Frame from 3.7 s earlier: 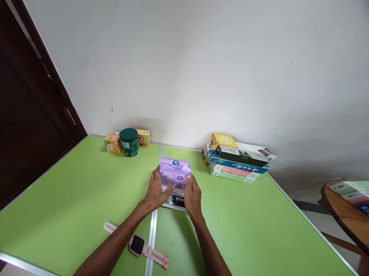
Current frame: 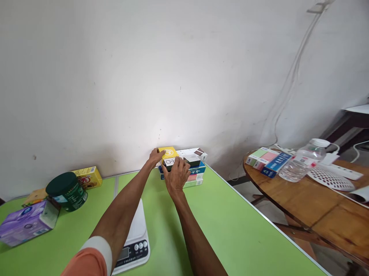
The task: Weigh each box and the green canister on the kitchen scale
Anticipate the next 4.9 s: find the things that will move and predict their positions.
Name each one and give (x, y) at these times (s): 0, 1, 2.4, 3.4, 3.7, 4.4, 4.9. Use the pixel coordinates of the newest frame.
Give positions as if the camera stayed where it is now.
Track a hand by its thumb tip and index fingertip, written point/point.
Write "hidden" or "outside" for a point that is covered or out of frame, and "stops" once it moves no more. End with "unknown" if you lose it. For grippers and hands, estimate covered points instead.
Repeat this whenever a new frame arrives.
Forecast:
slim black and white box: (186, 161) (186, 161) (185, 164) (130, 216) (130, 216) (129, 220) (72, 230)
left hand: (164, 150)/(161, 150) (160, 152)/(161, 162) (176, 171)/(174, 163) (102, 231)/(102, 210) (81, 228)/(95, 219) (112, 237)/(107, 217) (51, 250)/(47, 235)
right hand: (165, 162)/(176, 156) (166, 183)/(174, 180) (201, 155)/(196, 158) (155, 213)/(152, 207) (157, 211)/(154, 206) (148, 221)/(151, 209) (85, 224)/(99, 210)

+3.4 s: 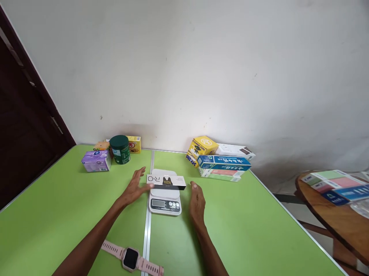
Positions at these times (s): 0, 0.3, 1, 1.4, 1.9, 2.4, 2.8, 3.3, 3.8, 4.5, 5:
slim black and white box: (166, 182) (167, 181) (168, 184) (128, 174) (94, 177) stops
blue toothpaste box: (225, 163) (225, 163) (225, 163) (225, 163) (225, 163) (225, 163) (225, 163) (226, 159) (214, 167) (164, 179) (165, 180)
left hand: (150, 183)/(146, 169) (135, 175)/(140, 174) (156, 189)/(149, 176) (115, 181)/(110, 172) (81, 183)/(77, 175) (84, 177)/(70, 167) (169, 171)/(160, 158) (218, 164)/(207, 156) (190, 178)/(184, 160) (144, 193)/(140, 175) (130, 185)/(131, 178)
right hand: (194, 186)/(187, 182) (195, 185)/(188, 182) (187, 189)/(186, 182) (141, 173)/(146, 168) unknown

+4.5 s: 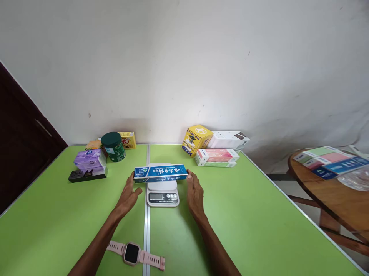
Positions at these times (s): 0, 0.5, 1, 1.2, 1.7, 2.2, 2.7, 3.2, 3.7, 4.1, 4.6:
blue toothpaste box: (160, 172) (162, 173) (162, 173) (167, 176) (111, 175) (89, 173) (84, 171) stops
pink toothpaste box: (217, 156) (217, 156) (217, 156) (217, 156) (217, 156) (217, 156) (217, 156) (218, 153) (219, 157) (168, 165) (162, 173)
left hand: (141, 189)/(136, 171) (126, 183)/(127, 176) (133, 181)/(130, 174) (146, 181)/(136, 170) (89, 179)/(83, 174) (74, 173)/(65, 171) (101, 170)/(82, 157) unknown
right hand: (190, 176)/(185, 171) (193, 176)/(186, 175) (192, 177)/(190, 171) (187, 177)/(187, 172) (132, 174)/(139, 165) (99, 173)/(109, 165) (173, 175)/(178, 161) (249, 149)/(238, 150) (253, 159)/(242, 156) (194, 173)/(190, 164) (191, 175)/(185, 170)

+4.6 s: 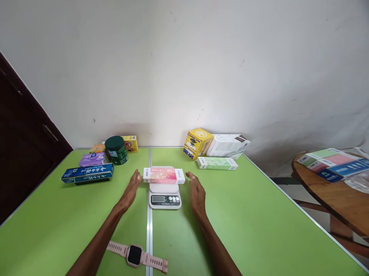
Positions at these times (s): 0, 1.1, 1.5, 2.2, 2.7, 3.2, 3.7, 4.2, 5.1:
pink toothpaste box: (164, 175) (164, 175) (164, 175) (116, 172) (94, 160) (93, 159) (87, 158) stops
light green toothpaste box: (217, 163) (217, 163) (217, 163) (217, 163) (217, 163) (217, 163) (217, 163) (217, 161) (165, 174)
left hand: (138, 174)/(139, 169) (129, 175)/(136, 174) (140, 178)/(136, 171) (99, 181)/(93, 174) (80, 160)/(73, 158) (80, 160)/(66, 157) (167, 186)/(159, 167) (219, 166)/(203, 155) (154, 184)/(142, 173)
right hand: (192, 177)/(186, 173) (195, 178)/(189, 175) (190, 181)/(189, 174) (132, 178)/(136, 167) (98, 162)/(103, 154) (97, 167)/(106, 156) (233, 168)/(237, 164) (244, 162)/(235, 161) (187, 182)/(185, 173)

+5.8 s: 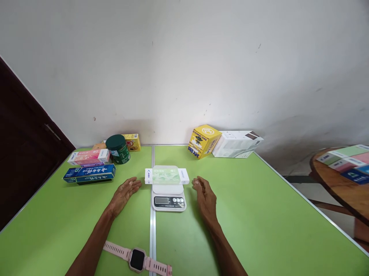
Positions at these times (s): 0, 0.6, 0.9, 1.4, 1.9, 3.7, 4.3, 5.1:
light green toothpaste box: (167, 176) (167, 176) (167, 176) (171, 177) (100, 161) (85, 152) stops
yellow cube box: (204, 141) (204, 141) (204, 141) (204, 141) (204, 141) (203, 138) (204, 149) (167, 167)
left hand: (132, 181)/(136, 178) (139, 183)/(138, 178) (145, 183)/(139, 176) (158, 184)/(147, 175) (81, 171)/(72, 165) unknown
right hand: (196, 181)/(195, 178) (196, 182)/(194, 178) (194, 183)/(192, 176) (190, 188)/(190, 178) (113, 172)/(122, 155) (215, 147)/(215, 144) (210, 155)/(205, 157) (174, 174)/(173, 172)

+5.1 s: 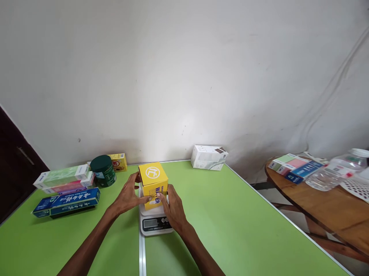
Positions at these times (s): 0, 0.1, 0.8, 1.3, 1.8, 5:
yellow cube box: (153, 185) (153, 185) (154, 185) (154, 185) (154, 186) (43, 226)
white carton with brown patches: (209, 157) (209, 157) (209, 157) (209, 157) (209, 157) (190, 189)
left hand: (151, 196)/(145, 173) (149, 199)/(143, 172) (121, 197)/(125, 194) (127, 198)/(123, 188) (158, 202)/(145, 170) (186, 221)/(161, 187)
right hand: (161, 192)/(159, 189) (163, 193)/(161, 187) (181, 189)/(177, 189) (187, 190)/(180, 188) (162, 191)/(162, 187) (217, 193)/(201, 187)

